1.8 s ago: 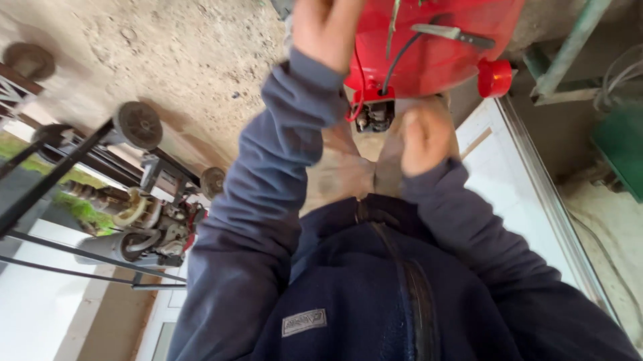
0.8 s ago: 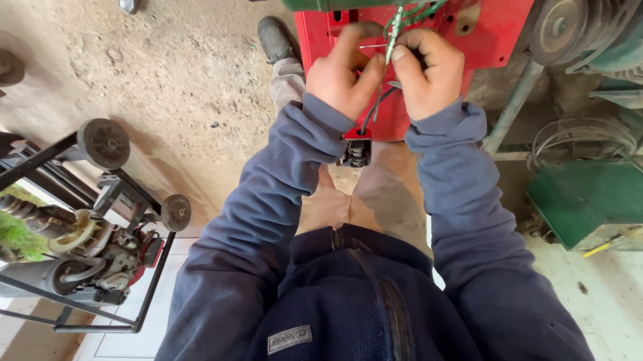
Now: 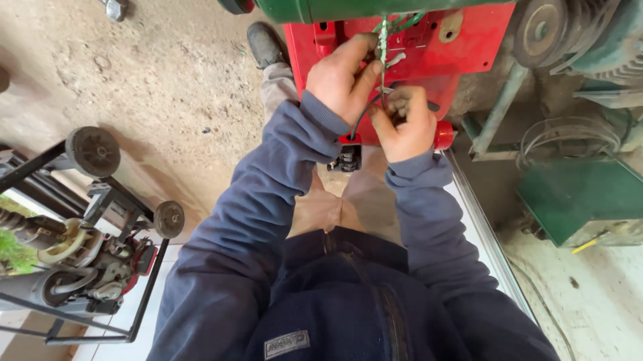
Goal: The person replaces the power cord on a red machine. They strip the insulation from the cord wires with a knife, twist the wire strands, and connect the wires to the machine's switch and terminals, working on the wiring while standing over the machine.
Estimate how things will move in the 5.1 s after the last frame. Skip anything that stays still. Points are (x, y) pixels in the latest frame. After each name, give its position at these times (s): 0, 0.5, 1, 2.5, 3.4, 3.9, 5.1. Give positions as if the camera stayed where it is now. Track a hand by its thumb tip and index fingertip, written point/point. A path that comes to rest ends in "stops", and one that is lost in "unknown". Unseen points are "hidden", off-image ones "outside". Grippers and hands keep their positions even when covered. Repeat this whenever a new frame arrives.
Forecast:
white wire with green paint flecks: (383, 58) (374, 66) (374, 66) (371, 72) (368, 70) (343, 62) (351, 59)
left hand: (376, 65)/(375, 46) (365, 73)/(368, 62) (363, 68)/(366, 64) (363, 61)/(362, 64) (362, 61)/(371, 64) (345, 60)/(354, 62) (333, 69)/(339, 83)
right hand: (370, 107)/(387, 101) (374, 112)/(380, 109) (373, 114)/(381, 112) (370, 120)/(360, 133) (357, 128)/(351, 141) (343, 115)/(335, 126) (331, 110)/(319, 121)

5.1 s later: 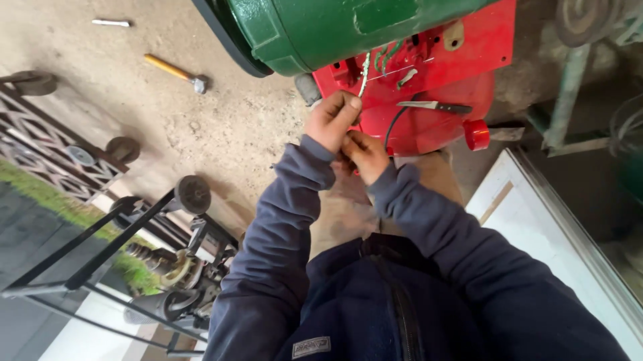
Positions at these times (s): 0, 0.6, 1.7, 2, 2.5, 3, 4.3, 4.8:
white wire with green paint flecks: (363, 86) (359, 82) (352, 79) (357, 86) (358, 65) (369, 76) (366, 67) (376, 52)
left hand: (346, 98)/(355, 108) (346, 92)/(344, 115) (344, 94)/(355, 83) (339, 82)/(345, 64) (360, 53)/(365, 51) (362, 50)/(367, 53) (357, 42)/(354, 39) (361, 41)/(358, 35)
right hand: (351, 133)/(343, 144) (363, 87)/(360, 93) (514, 60)/(513, 60) (562, 63)/(563, 56) (553, 41)/(552, 36) (412, 78)/(415, 64) (368, 85)/(367, 86) (378, 74)/(385, 72)

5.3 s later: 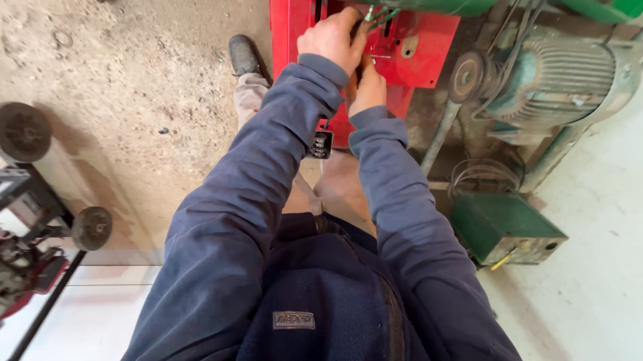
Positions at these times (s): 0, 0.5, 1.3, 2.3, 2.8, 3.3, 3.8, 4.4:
white wire with green paint flecks: (364, 26) (359, 37) (351, 54) (338, 56) (340, 56) (370, 59) (374, 67) (378, 52)
left hand: (367, 25)/(357, 21) (350, 30)/(345, 19) (350, 36)/(353, 39) (332, 40)/(340, 36) (160, 68)/(168, 62) (117, 48)/(130, 61) (227, 54)/(230, 37) (357, 57)/(363, 86)
right hand: (350, 67)/(356, 56) (345, 67)/(354, 66) (347, 74)/(347, 74) (339, 81)/(328, 88) (348, 42)/(360, 32) (388, 39)/(386, 36) (389, 44)/(385, 49) (391, 46)/(383, 51)

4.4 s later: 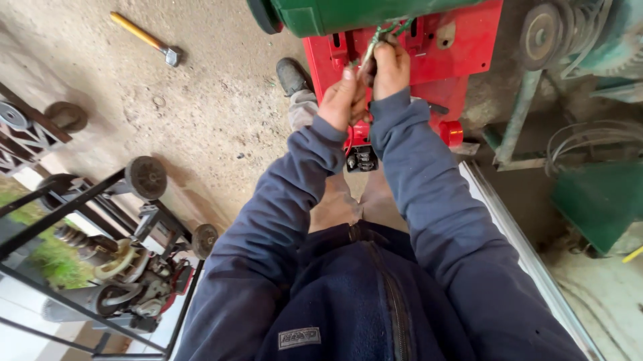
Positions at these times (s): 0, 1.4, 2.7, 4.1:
white wire with green paint flecks: (368, 56) (367, 61) (375, 63) (383, 62)
left hand: (346, 69)/(362, 94) (343, 76)/(347, 107) (337, 79)/(343, 114) (392, 87)/(384, 107)
right hand: (382, 45)/(374, 52) (345, 67)/(343, 76) (365, 49)/(355, 49) (364, 43)/(356, 41)

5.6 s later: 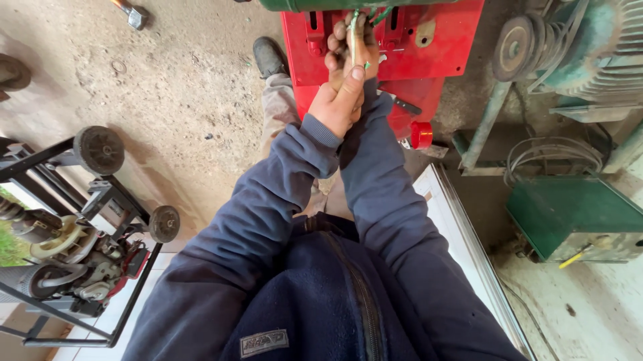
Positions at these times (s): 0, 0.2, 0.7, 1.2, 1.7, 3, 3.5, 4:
white wire with green paint flecks: (354, 45) (369, 61) (341, 67) (341, 67) (341, 67) (280, 64) (297, 66) (299, 56)
left hand: (356, 70)/(356, 100) (369, 88)/(366, 121) (311, 87)/(318, 85) (297, 103)/(297, 90) (251, 86)/(247, 77) (299, 21)/(295, 18) (304, 21)/(298, 25) (291, 21)/(298, 24)
right hand: (366, 28)/(352, 20) (349, 44)/(337, 52) (377, 88)/(380, 88) (296, 106)/(296, 98) (300, 111)/(284, 94) (312, 72)/(314, 65) (327, 74)/(331, 69) (327, 79)/(328, 71)

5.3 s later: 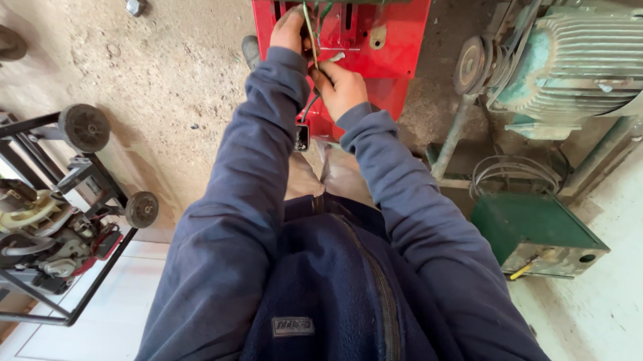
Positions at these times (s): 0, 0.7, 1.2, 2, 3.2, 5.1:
white wire with green paint flecks: (311, 38) (284, 38) (286, 38) (257, 45) (235, 6) (235, 6)
green-painted wire: (319, 22) (319, 22) (319, 22) (319, 22) (271, 32) (288, 32)
left hand: (300, 8)/(310, 17) (294, 2)/(309, 16) (296, 0)/(310, 9) (264, 85)/(269, 96) (259, 51)/(265, 52) (268, 52)/(269, 39)
right hand: (315, 74)/(316, 69) (307, 73)/(304, 72) (308, 72)/(304, 77) (341, 67)/(336, 74) (310, 104)/(320, 89) unknown

